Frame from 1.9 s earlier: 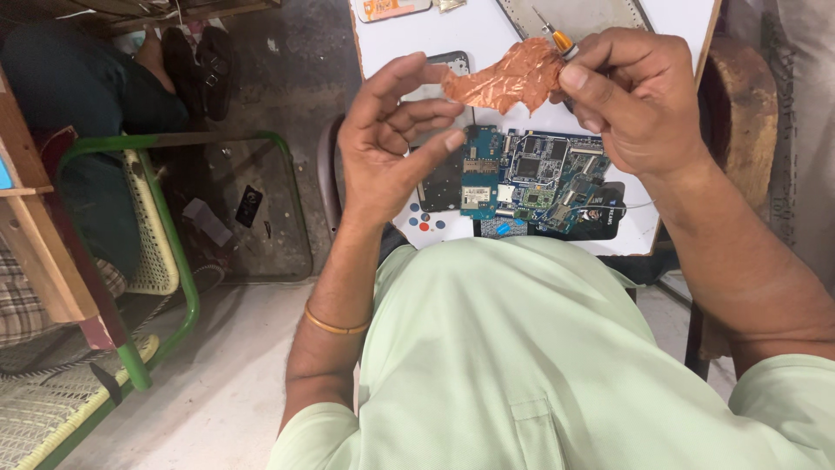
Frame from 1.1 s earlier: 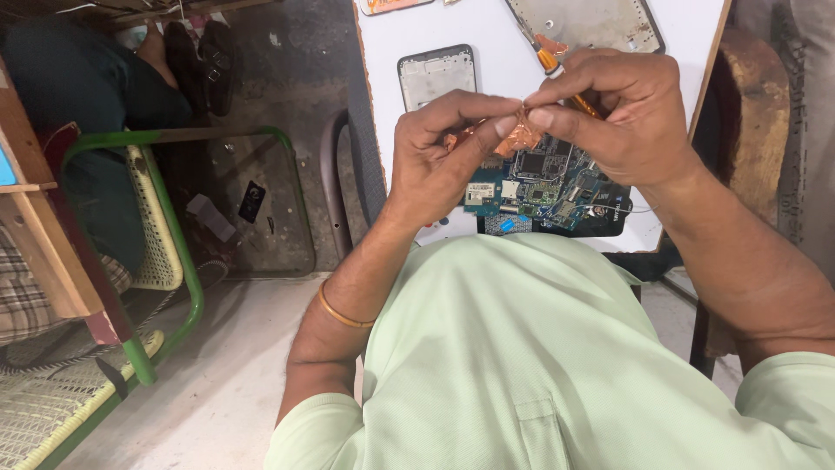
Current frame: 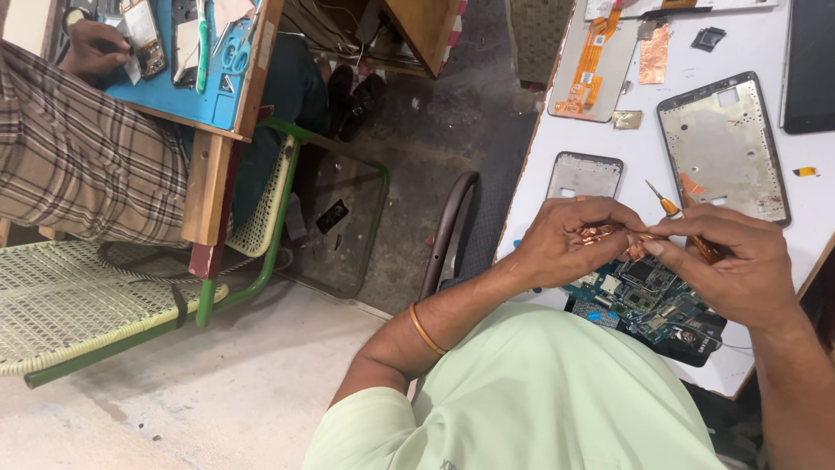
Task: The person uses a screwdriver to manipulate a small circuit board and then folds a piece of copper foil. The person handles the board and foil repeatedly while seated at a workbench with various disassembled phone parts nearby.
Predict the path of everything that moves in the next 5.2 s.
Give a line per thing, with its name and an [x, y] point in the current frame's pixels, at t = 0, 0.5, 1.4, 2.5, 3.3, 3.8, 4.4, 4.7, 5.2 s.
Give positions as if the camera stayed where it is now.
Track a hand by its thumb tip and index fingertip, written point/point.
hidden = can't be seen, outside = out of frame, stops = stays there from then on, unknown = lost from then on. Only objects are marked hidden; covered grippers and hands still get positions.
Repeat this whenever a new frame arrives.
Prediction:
crinkled copper foil: [624, 244] [605, 209] [647, 226] [638, 224] [630, 217] [621, 225] [622, 220] [628, 210] [626, 233]
small orange screwdriver: [684, 225] [692, 212] [715, 240] [690, 225] [685, 201] [664, 222] [666, 218] [675, 210] [654, 228]
left hand: [627, 239]/[640, 231] [618, 214]/[617, 168] [615, 214]/[626, 191] [624, 227]/[633, 177] [609, 214]/[612, 187] [577, 179]/[601, 196] [544, 159]/[548, 182] [547, 164]/[565, 176] [580, 185]/[591, 189]
right hand: [658, 248]/[660, 228] [669, 230]/[670, 225] [681, 226]/[675, 228] [648, 241]/[663, 232] [674, 224]/[676, 215] [651, 233]/[653, 243] [653, 229]/[650, 244] [660, 225]/[664, 231] [661, 241]/[656, 261]

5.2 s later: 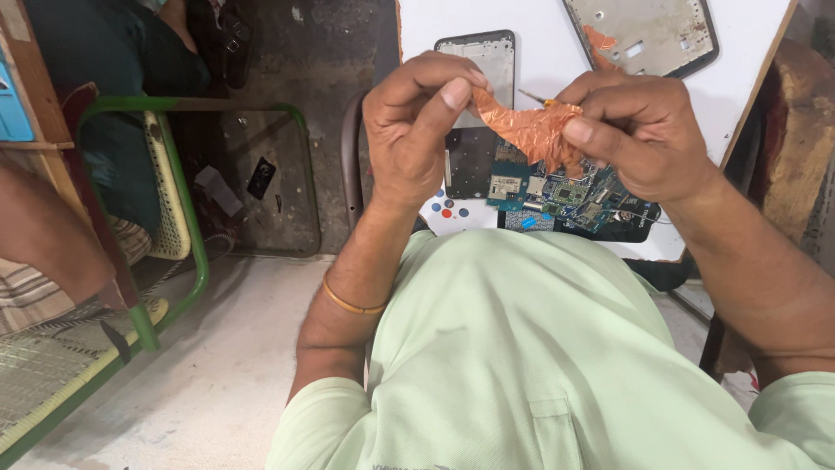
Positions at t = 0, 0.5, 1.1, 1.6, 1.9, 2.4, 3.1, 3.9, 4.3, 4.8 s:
crinkled copper foil: [532, 131] [527, 127] [516, 106] [512, 112] [507, 127] [510, 115] [540, 165] stops
small orange screwdriver: [566, 111] [579, 109] [592, 96] [583, 104] [563, 115] [564, 106] [603, 75] [598, 73] [591, 69] [598, 56]
left hand: [460, 87]/[476, 88] [379, 30]/[397, 16] [475, 99]/[477, 90] [480, 97]/[480, 84] [464, 78]/[470, 73] [464, 57]/[473, 36] [534, 114]/[527, 123] [557, 116]/[547, 119] [552, 124]/[543, 119] [541, 120]/[551, 103]
right hand: [575, 127]/[576, 151] [563, 137]/[568, 139] [548, 118]/[564, 107] [544, 130]/[558, 120] [538, 148]/[555, 134] [543, 137]/[557, 133] [584, 124]/[573, 90] [580, 108]/[577, 99] [574, 91]/[575, 97] [588, 94]/[581, 79]

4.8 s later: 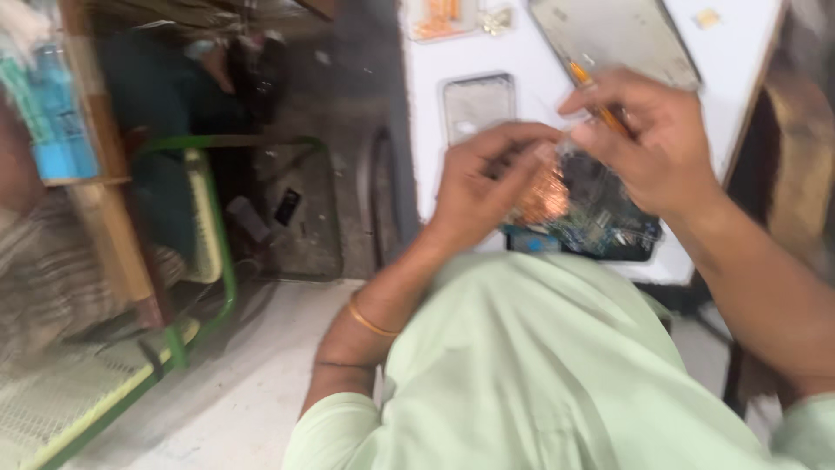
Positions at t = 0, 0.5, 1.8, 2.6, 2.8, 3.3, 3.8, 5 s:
crinkled copper foil: [545, 191] [570, 182] [547, 121] [543, 119] [547, 114] [553, 109] [553, 104] [540, 122]
small orange screwdriver: [594, 98] [621, 92] [626, 156] [622, 148] [622, 154] [641, 124] [640, 111] [622, 121]
left hand: [543, 154]/[553, 139] [563, 171]/[570, 142] [543, 184]/[537, 148] [553, 182]/[542, 158] [552, 169]/[542, 158] [537, 154]/[521, 99] [534, 139]/[540, 123] [533, 135]/[534, 112]
right hand: [585, 131]/[579, 118] [605, 125]/[610, 117] [567, 155]/[568, 134] [568, 169]/[563, 148] [564, 171]/[562, 153] [569, 147]/[590, 136] [565, 135]/[599, 117] [558, 147]/[582, 105]

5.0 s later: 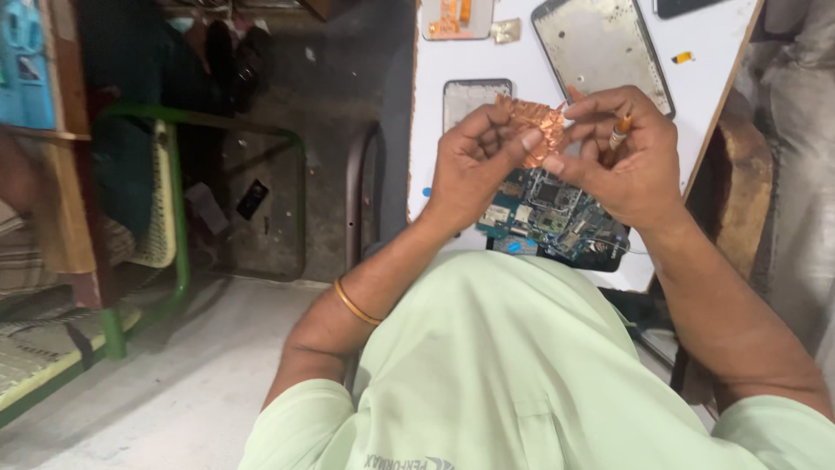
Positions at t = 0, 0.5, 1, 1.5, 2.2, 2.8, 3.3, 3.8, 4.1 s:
crinkled copper foil: [538, 128] [541, 136] [524, 141] [554, 143] [540, 138] [549, 139] [544, 142] [545, 148] [543, 156]
small orange screwdriver: [617, 134] [630, 126] [597, 161] [632, 131] [617, 138] [620, 136] [619, 140] [614, 138] [624, 135]
left hand: [529, 141]/[532, 119] [535, 146]/[541, 121] [531, 141]/[534, 134] [545, 162]/[554, 143] [530, 151]/[531, 113] [526, 145]/[532, 122] [527, 147]/[529, 132] [531, 143]/[536, 124] [534, 145]/[533, 138]
right hand: [554, 154]/[580, 115] [570, 129]/[579, 112] [554, 140]/[553, 128] [569, 147]/[579, 128] [568, 150]/[573, 126] [566, 145]/[571, 134] [565, 144]/[570, 134] [563, 149]/[572, 143] [567, 140]/[572, 128]

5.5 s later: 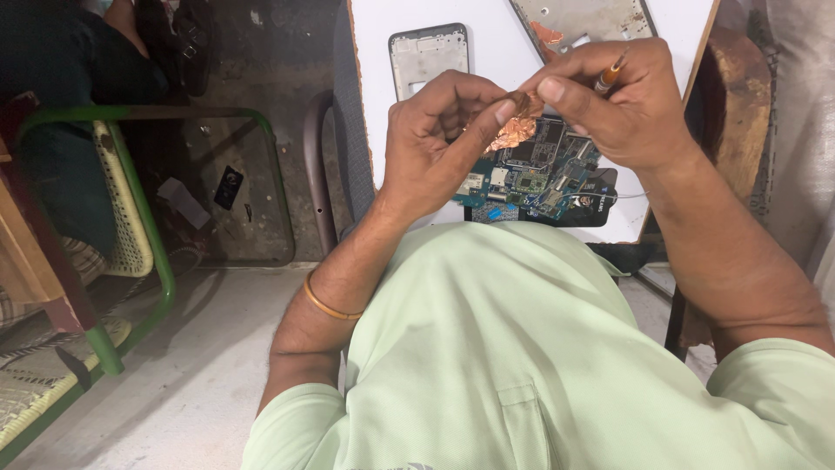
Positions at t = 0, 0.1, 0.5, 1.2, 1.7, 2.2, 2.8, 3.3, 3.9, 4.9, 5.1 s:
small orange screwdriver: [605, 81] [606, 80] [623, 77] [608, 100] [602, 96] [603, 101] [598, 111] [608, 99] [598, 95] [615, 134] [608, 144]
left hand: [503, 110]/[501, 102] [503, 109]/[501, 102] [496, 110]/[497, 84] [498, 110]/[506, 95] [505, 121]/[512, 108] [494, 117]/[502, 93] [489, 109]/[504, 117] [504, 109]/[515, 118] [485, 97]/[502, 95] [489, 155]/[496, 128] [491, 155]/[499, 129]
right hand: [550, 85]/[537, 86] [549, 91]/[537, 90] [548, 82]/[553, 77] [537, 102]/[542, 87] [533, 113]/[536, 93] [532, 101]/[541, 108] [530, 100]/[538, 89] [543, 92]/[551, 98] [543, 89]/[537, 103] [527, 141]/[535, 117] [530, 141]/[537, 122]

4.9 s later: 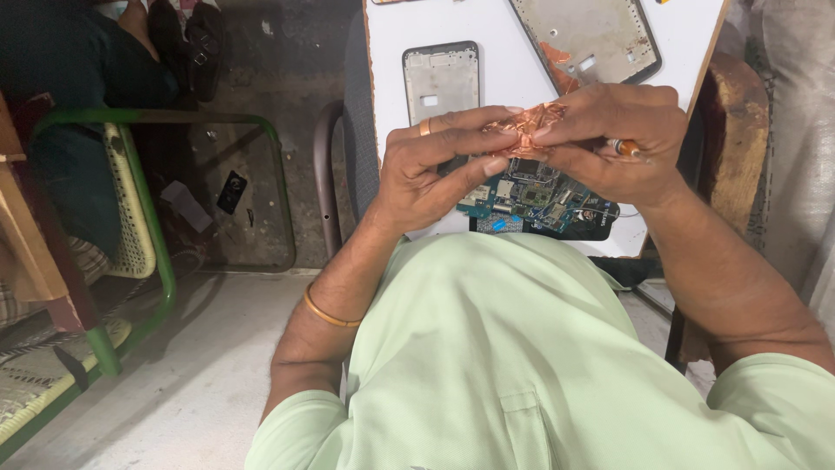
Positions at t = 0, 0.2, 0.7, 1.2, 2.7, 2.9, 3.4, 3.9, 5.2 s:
crinkled copper foil: [526, 132] [529, 130] [521, 139] [528, 154] [521, 130] [515, 136] [515, 131] [492, 117] [558, 173]
small orange screwdriver: [624, 148] [617, 157] [614, 175] [629, 178] [615, 158] [625, 150] [629, 121] [593, 124] [629, 156]
left hand: [501, 166]/[508, 139] [503, 166]/[512, 141] [496, 159]/[498, 152] [496, 166]/[498, 160] [496, 146]/[486, 139] [493, 148]/[478, 149] [497, 153]/[484, 104] [488, 131]/[496, 110] [535, 160]/[549, 201]
right hand: [537, 153]/[547, 130] [540, 153]/[549, 135] [528, 160]/[540, 146] [528, 163]/[545, 150] [533, 149]/[547, 132] [543, 147]/[567, 101] [546, 125]/[560, 94] [524, 131]/[524, 107] [580, 166]/[560, 162]

